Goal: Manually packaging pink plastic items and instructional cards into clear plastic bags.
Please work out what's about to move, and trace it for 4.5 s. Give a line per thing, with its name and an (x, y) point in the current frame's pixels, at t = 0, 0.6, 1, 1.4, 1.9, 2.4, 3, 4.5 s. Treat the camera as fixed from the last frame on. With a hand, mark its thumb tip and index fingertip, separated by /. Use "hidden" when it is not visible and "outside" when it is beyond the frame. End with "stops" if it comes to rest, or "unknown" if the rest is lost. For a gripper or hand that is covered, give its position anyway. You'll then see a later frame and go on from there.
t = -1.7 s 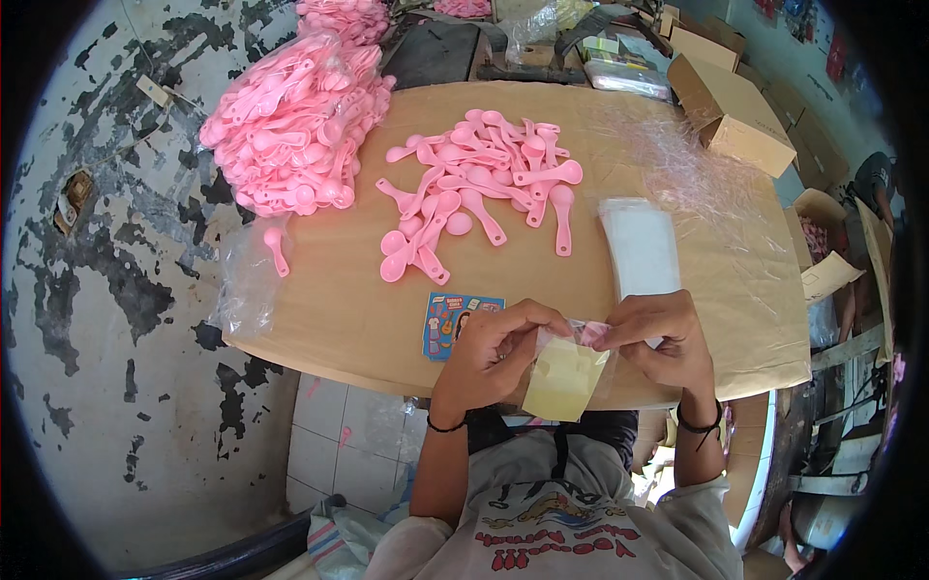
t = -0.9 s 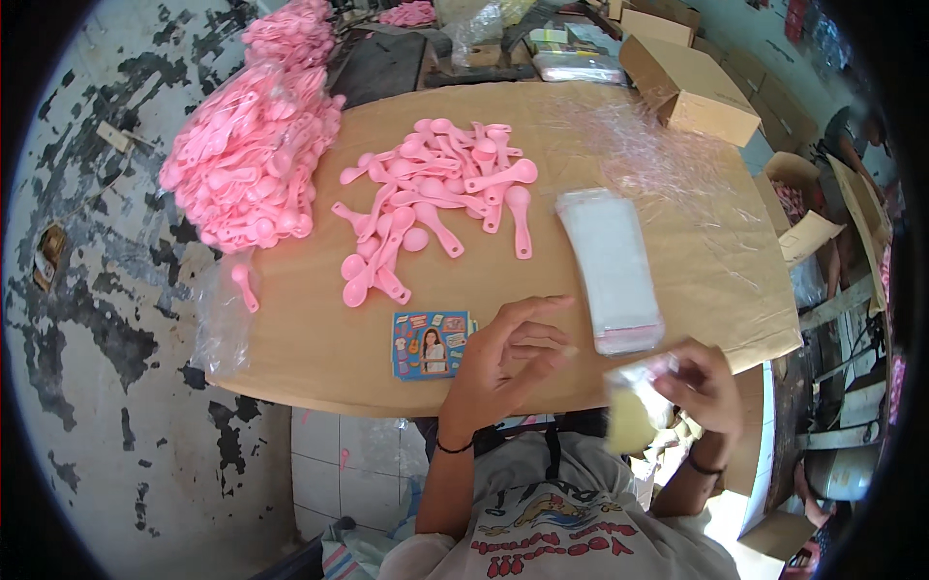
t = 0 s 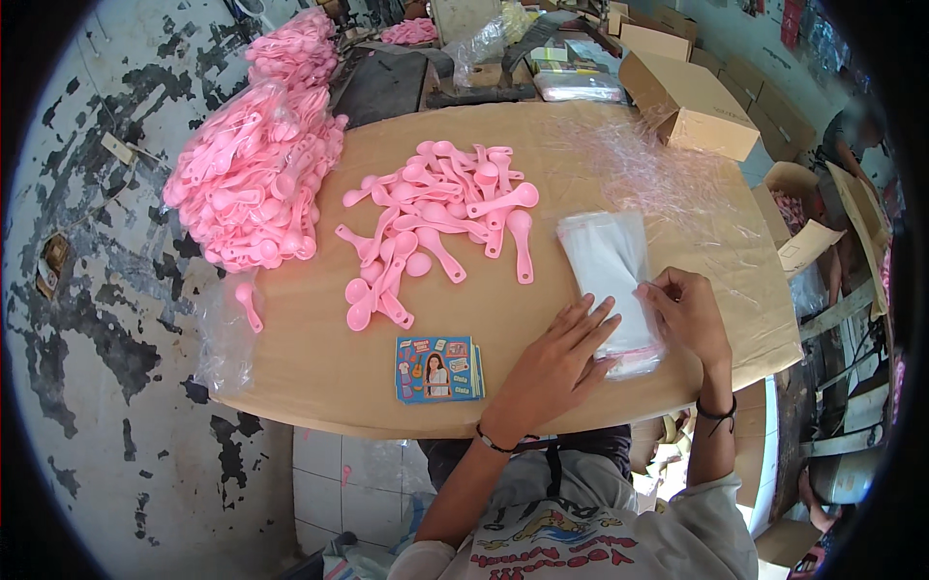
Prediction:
clear plastic bag: (613, 287) (639, 306) (367, 346) (320, 369) (298, 362) (318, 356) (363, 325) (384, 366)
blue picture card with yellow back: (436, 368) (436, 368) (436, 368) (415, 344) (420, 349) (432, 327) (430, 358) (357, 382)
pink plastic scoop: (521, 244) (521, 244) (521, 244) (521, 244) (521, 244) (521, 244) (521, 244) (540, 309)
left hand: (611, 362)/(618, 320) (596, 366)/(595, 306) (373, 348)/(380, 319) (379, 349)/(380, 325) (359, 337)/(366, 321) (379, 332)/(374, 317) (444, 332)/(442, 314) (441, 352)/(405, 301)
right hand: (646, 290)/(652, 299) (647, 276)/(638, 279) (470, 345)/(472, 315) (463, 332)/(469, 321) (479, 320)/(473, 310) (485, 307)/(482, 299) (481, 330)/(471, 320) (568, 314)/(554, 295)

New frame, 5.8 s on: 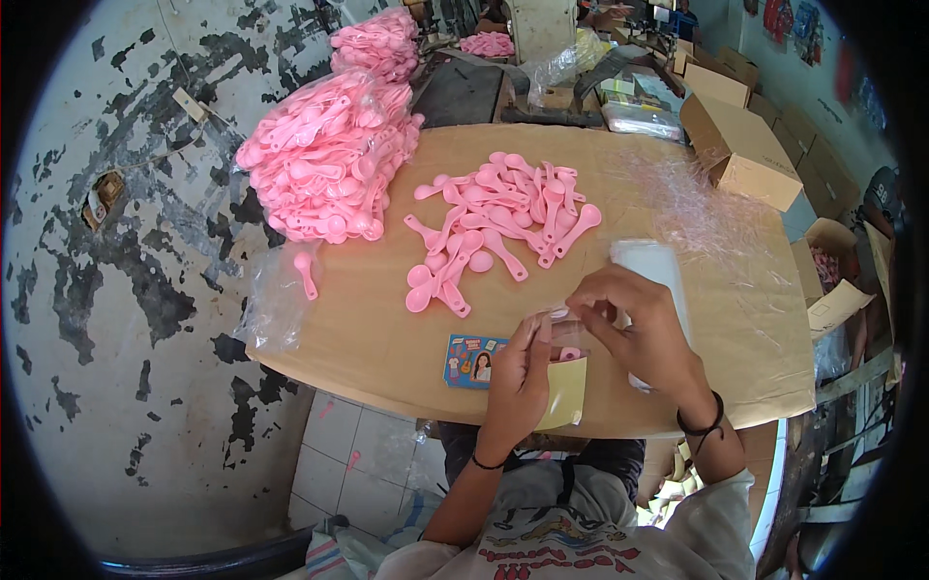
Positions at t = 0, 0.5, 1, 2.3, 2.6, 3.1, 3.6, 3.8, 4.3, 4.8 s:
clear plastic bag: (560, 370) (585, 366) (566, 341) (571, 358) (569, 358) (593, 362) hidden hidden hidden hidden
blue picture card with yellow back: (562, 394) (577, 396) (570, 357) (570, 362) (567, 363) (593, 367) hidden hidden hidden hidden
pink plastic scoop: (570, 355) (581, 376) (571, 321) (582, 321) (584, 327) (605, 321) hidden hidden hidden hidden
clear plastic bag: hidden hidden hidden hidden hidden hidden (665, 299) (665, 299) (665, 306) (586, 340)
left hand: (553, 332)/(568, 312) (565, 347)/(572, 339) (539, 299)/(553, 287) (551, 325)/(568, 315) (536, 332)/(556, 334) (582, 363)/(565, 332) (653, 376)/(666, 341) (650, 371)/(659, 343) (651, 371)/(663, 344) (611, 348)/(616, 310)
right hand: (582, 315)/(577, 298) (587, 337)/(592, 324) (728, 289)/(724, 278) (608, 324)/(594, 316) (617, 333)/(600, 329) (615, 347)/(618, 310) (783, 440)/(788, 431) (729, 341)/(729, 328) (692, 316)/(691, 324) (623, 319)/(620, 332)

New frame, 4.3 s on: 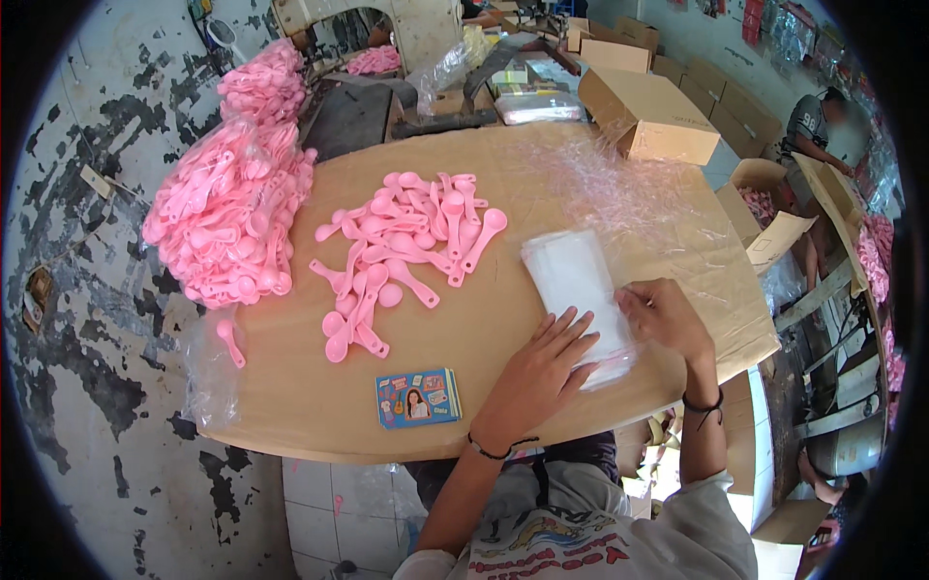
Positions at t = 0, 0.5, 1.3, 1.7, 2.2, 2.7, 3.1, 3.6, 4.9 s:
clear plastic bag: (584, 302) (495, 369) (296, 388) (278, 395) (291, 382) (335, 374) (336, 420) (278, 433) (336, 402)
blue picture card with yellow back: (415, 399) (415, 399) (412, 369) (422, 346) (416, 371) (387, 370) (357, 409) (283, 438) (323, 414)
pink plastic scoop: hidden hidden hidden hidden hidden hidden hidden (371, 340) (498, 363)
left hand: (588, 365)/(594, 335) (532, 362)/(532, 316) (361, 368)/(355, 347) (338, 363)/(333, 345) (361, 359)/(359, 346) (425, 367)/(398, 331) (366, 404)/(364, 355) (329, 424)/(283, 385) (375, 390)/(327, 353)
right hand: (620, 296)/(621, 304) (540, 326)/(542, 338) (442, 364)/(443, 354) (456, 334)/(447, 325) (450, 358)/(441, 346) (431, 362)/(419, 345) (401, 395)/(398, 379) (373, 345)/(369, 327) (501, 300)/(484, 290)

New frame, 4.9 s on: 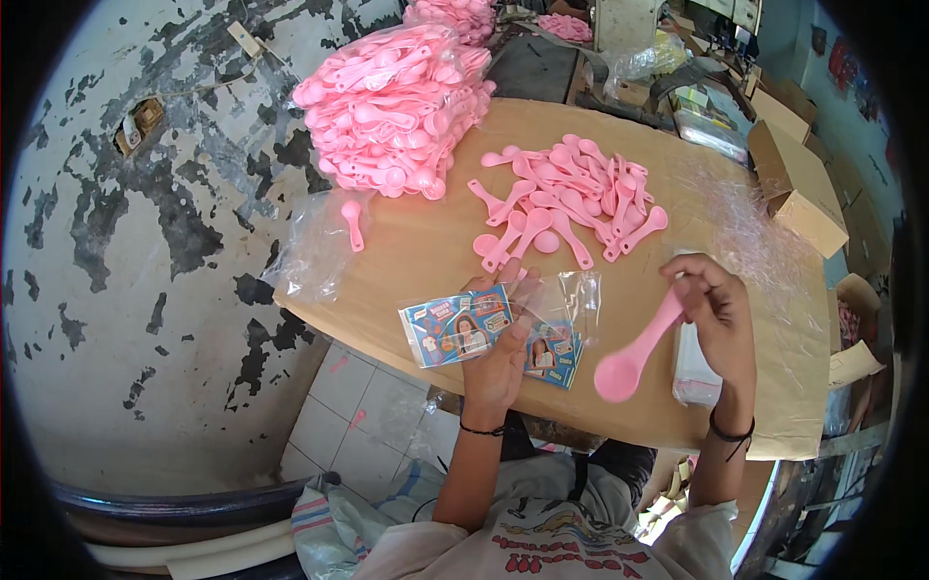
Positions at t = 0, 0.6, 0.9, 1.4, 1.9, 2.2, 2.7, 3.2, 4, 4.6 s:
clear plastic bag: (496, 316) (477, 310) (488, 310) (567, 290) (622, 336) (621, 339) (623, 356) (628, 354) (638, 342) (640, 357)
blue picture card with yellow back: (460, 325) (439, 320) (455, 315) (557, 295) (624, 374) (611, 380) (610, 392) (625, 379) (632, 368) (636, 369)
pink plastic scoop: (644, 342) (607, 346) (617, 298) (557, 296) (642, 335) (634, 347) (633, 364) (644, 353) (654, 329) (665, 324)
left hand: (523, 322)/(484, 268) (496, 312)/(468, 278) (495, 307)/(474, 266) (513, 299)/(537, 255) (624, 340)/(629, 315) (602, 308)/(616, 297) (613, 326)/(623, 303) (610, 304)/(628, 293) (634, 297)/(648, 286) (636, 317)/(649, 306)
right hand: (672, 287)/(660, 273) (643, 300)/(632, 291) (675, 276)/(672, 265) (630, 299)/(637, 280) (643, 260)/(650, 230) (647, 284)/(643, 268) (646, 313)/(650, 298) (746, 291)/(751, 291) (655, 325)/(652, 310) (677, 328)/(667, 313)

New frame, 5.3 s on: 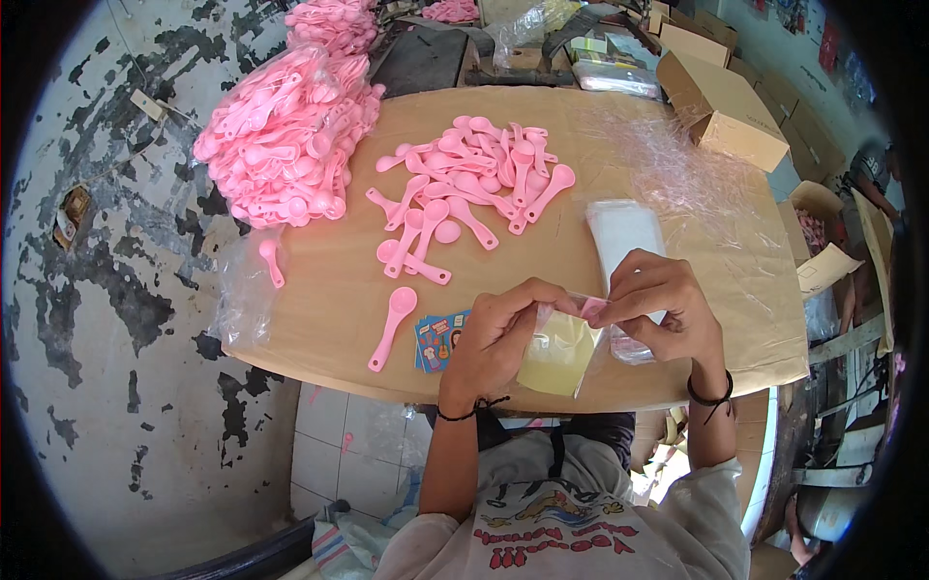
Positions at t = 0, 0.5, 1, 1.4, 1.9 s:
clear plastic bag: (562, 347) (591, 331) hidden hidden hidden
blue picture card with yellow back: (559, 354) (589, 343) hidden hidden hidden
pink plastic scoop: (592, 310) (604, 287) hidden hidden hidden
clear plastic bag: hidden hidden (640, 275) (639, 273) (726, 247)
left hand: (534, 307)/(565, 302) (575, 329)/(560, 306) (620, 342)/(635, 304) (638, 347)/(647, 299) (645, 353)/(644, 302)
right hand: (633, 323)/(599, 316) (616, 321)/(620, 294) (788, 417)/(795, 401) (663, 281)/(669, 289) (732, 241)/(720, 234)

